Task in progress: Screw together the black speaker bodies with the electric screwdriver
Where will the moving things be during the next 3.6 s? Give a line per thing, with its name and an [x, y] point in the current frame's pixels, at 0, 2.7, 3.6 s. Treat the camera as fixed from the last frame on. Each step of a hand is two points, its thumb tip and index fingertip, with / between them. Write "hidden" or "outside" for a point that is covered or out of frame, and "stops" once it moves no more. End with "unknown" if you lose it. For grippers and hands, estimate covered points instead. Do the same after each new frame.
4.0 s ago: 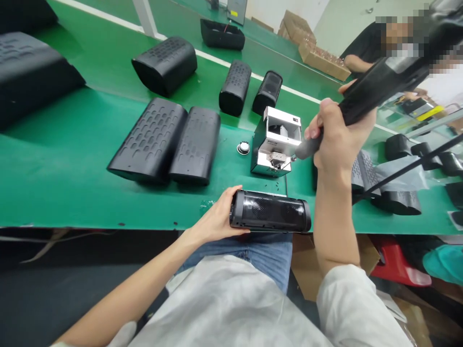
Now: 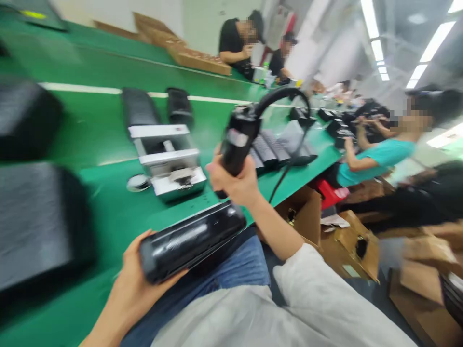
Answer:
black electric screwdriver: [236, 147] [259, 133] [194, 91]
black speaker body: [192, 241] hidden [204, 237]
right hand: [194, 164]/[217, 158] [228, 145]/[241, 137] [149, 107]/[176, 97]

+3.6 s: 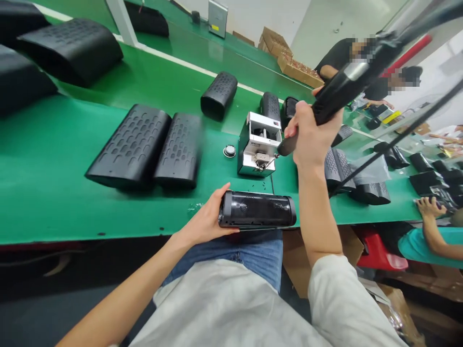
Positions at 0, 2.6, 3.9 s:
black electric screwdriver: [336, 94] [445, 112] hidden
right hand: [300, 98]/[312, 95] [358, 105]/[368, 104] unknown

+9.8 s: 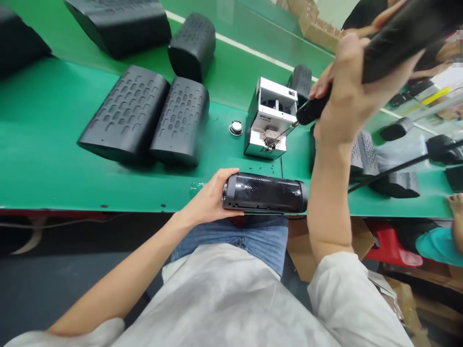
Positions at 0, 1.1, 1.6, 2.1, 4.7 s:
black electric screwdriver: [376, 60] hidden hidden [445, 85] hidden

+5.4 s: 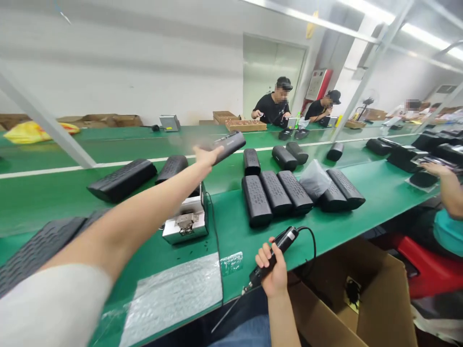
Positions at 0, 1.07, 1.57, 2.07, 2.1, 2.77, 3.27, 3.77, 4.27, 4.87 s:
black electric screwdriver: [271, 258] [270, 255] [273, 251] [282, 249] [281, 251] [195, 203] [158, 165] [53, 227] outside [6, 207]
black speaker body: [226, 147] [235, 161] stops
black speaker body: [251, 161] [253, 148] [234, 188] [204, 253] [201, 259] [202, 283] [199, 293] [201, 289] [194, 296] [198, 293]
left hand: [233, 147]/[211, 144] [267, 142]/[263, 143] unknown
right hand: [274, 242]/[271, 242] [274, 240]/[268, 240] [273, 234]/[266, 236] [281, 231]/[273, 228] [281, 232]/[273, 229] [184, 188]/[189, 191] [134, 176]/[158, 166] [58, 212]/[20, 207] outside unknown

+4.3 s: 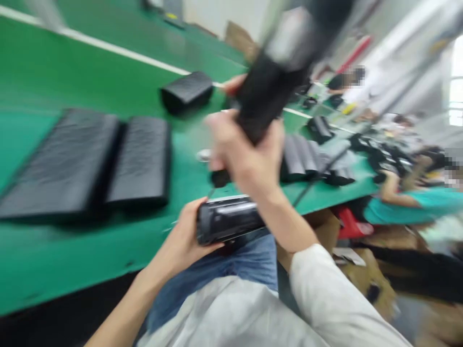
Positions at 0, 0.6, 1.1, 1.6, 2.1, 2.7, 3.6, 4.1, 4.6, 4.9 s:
black electric screwdriver: [271, 82] [303, 83] [328, 84] [307, 91] [298, 96] [291, 96] [279, 111] [288, 111] [296, 111] [327, 90]
black speaker body: [233, 219] [235, 218] [237, 217] [240, 216] [240, 215] [242, 214] [243, 215] [240, 216] [237, 216] [241, 214]

